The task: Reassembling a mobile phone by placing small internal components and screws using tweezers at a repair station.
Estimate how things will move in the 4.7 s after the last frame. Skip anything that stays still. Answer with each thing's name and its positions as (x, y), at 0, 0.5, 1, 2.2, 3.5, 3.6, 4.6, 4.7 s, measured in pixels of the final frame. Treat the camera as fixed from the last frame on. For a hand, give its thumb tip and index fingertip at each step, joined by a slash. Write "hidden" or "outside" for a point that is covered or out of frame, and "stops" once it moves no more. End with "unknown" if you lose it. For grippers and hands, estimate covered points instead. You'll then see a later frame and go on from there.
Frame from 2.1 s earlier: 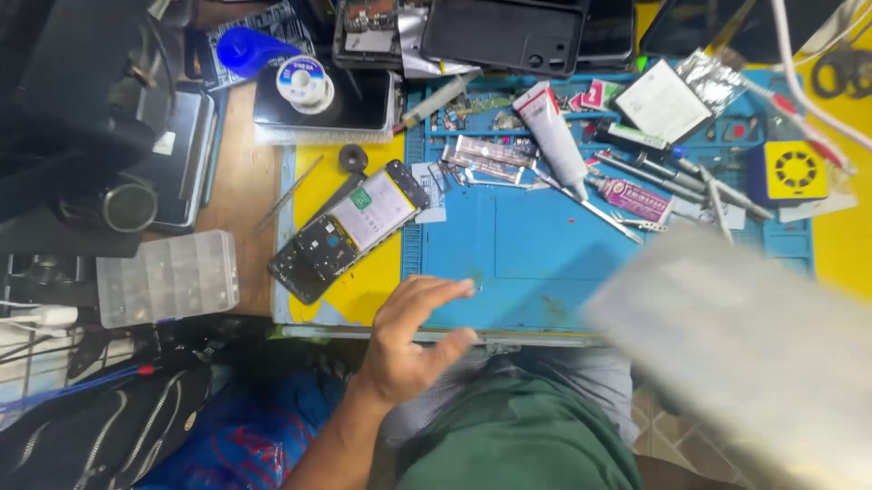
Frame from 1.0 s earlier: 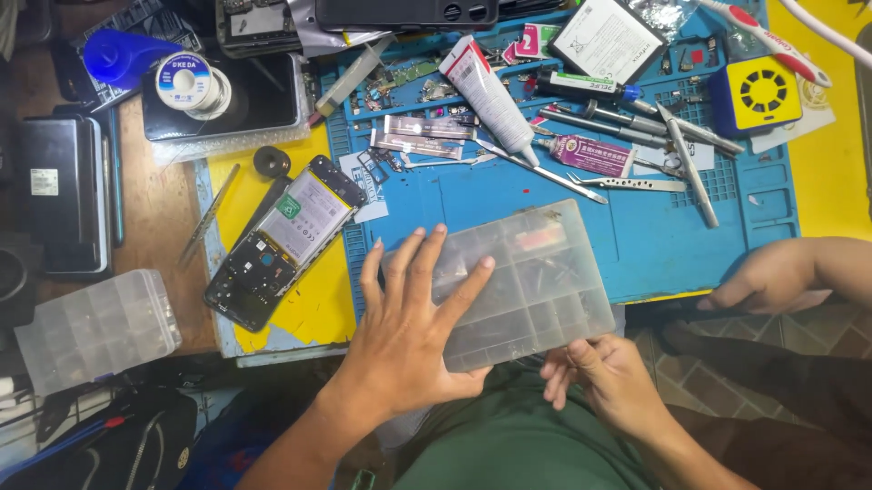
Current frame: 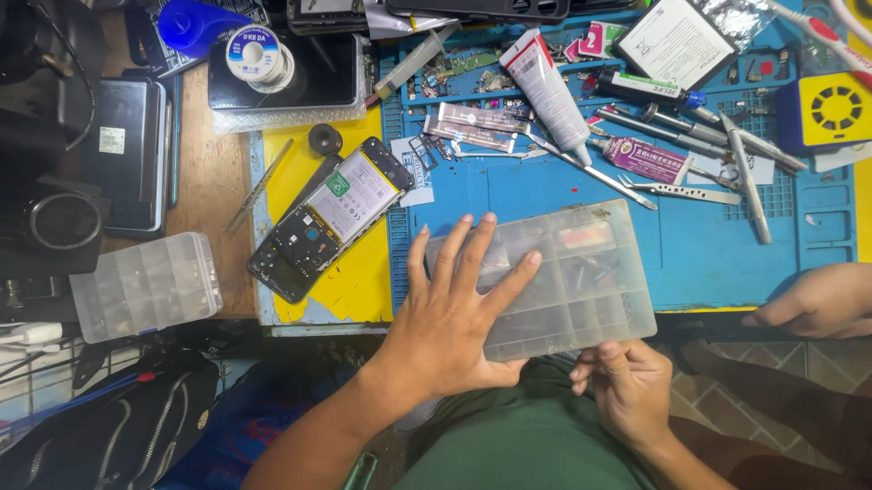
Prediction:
large translucent parts organizer box: (540, 286) (549, 282) (564, 270) (550, 238) (540, 258) (541, 257) (540, 264) (541, 264)
curved perforated metal tweezers: (684, 192) (684, 192) (684, 192) (688, 176) (786, 279) (786, 267) (698, 285) (694, 287)
left hand: (527, 366)/(537, 257) (525, 370)/(539, 251) (484, 358)/(489, 252) (480, 203)/(429, 141) (483, 305)/(487, 288) (486, 302)/(489, 287) stops
right hand: (605, 344)/(584, 359) (625, 345)/(613, 385) (656, 330)/(631, 339) (667, 191)/(672, 167) (725, 350)/(780, 308) (695, 344)/(785, 283) (690, 353)/(688, 341) (665, 342)/(683, 335)

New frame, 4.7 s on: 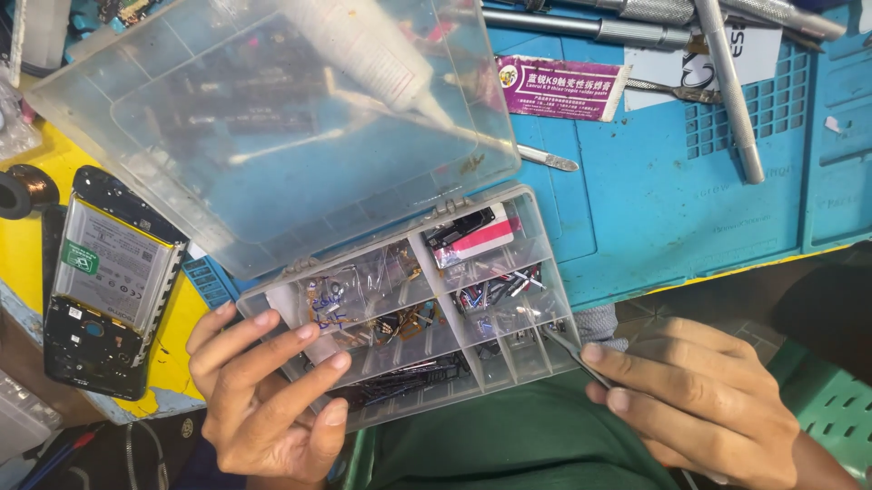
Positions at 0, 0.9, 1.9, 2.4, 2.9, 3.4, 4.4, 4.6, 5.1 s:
curved perforated metal tweezers: (616, 389) (634, 395) (622, 406) (625, 404) (624, 401) (626, 408) (637, 393) (643, 396) (642, 402)
right hand: (597, 388)/(617, 391) (595, 391)/(630, 410) (587, 391)/(611, 414) (590, 391)/(611, 415) (588, 385)/(606, 409) (599, 394)/(621, 412) (649, 407)/(633, 399) (663, 414)/(640, 403) (635, 406)/(633, 402)

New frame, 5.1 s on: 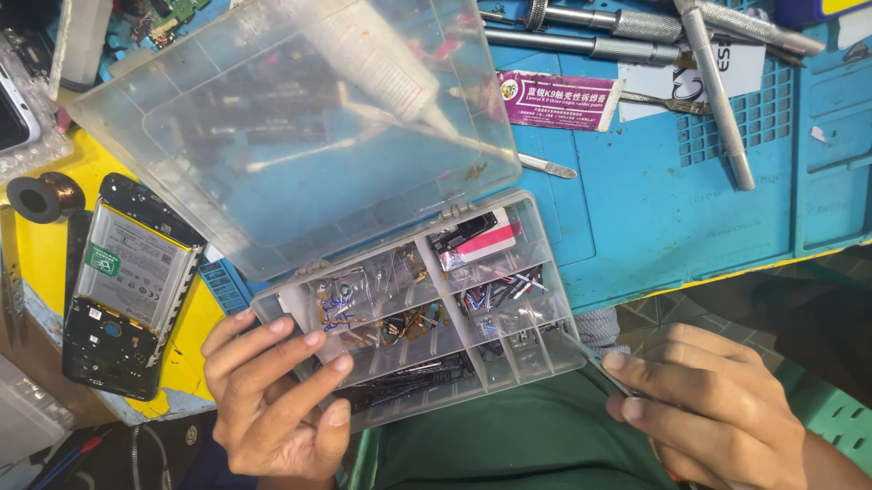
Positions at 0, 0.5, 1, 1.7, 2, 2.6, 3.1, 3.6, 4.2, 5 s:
large translucent parts organizer box: (420, 299) (421, 300) (422, 302) (422, 302) (422, 306) (421, 306) (418, 317) (404, 319) (399, 464) (421, 301)
curved perforated metal tweezers: (632, 395) (625, 396) (618, 407) (622, 411) (615, 412) (624, 388) (688, 400) (756, 448) hidden hidden
left hand: (336, 407)/(346, 362) (337, 410)/(348, 365) (340, 412)/(349, 365) (339, 411)/(348, 364) (336, 414)/(348, 368) (340, 410)/(348, 366) (303, 423)/(324, 379) (250, 94)/(165, 47) outside (437, 386)/(401, 340)
right hand: (630, 404)/(628, 400) (625, 406)/(614, 399) (616, 418)/(613, 412) (598, 395)/(605, 410) (606, 409)/(606, 424) (635, 400)/(602, 387) (668, 404)/(692, 400) (806, 448)/(713, 427) (574, 422)/(548, 448) (523, 360)/(513, 350)

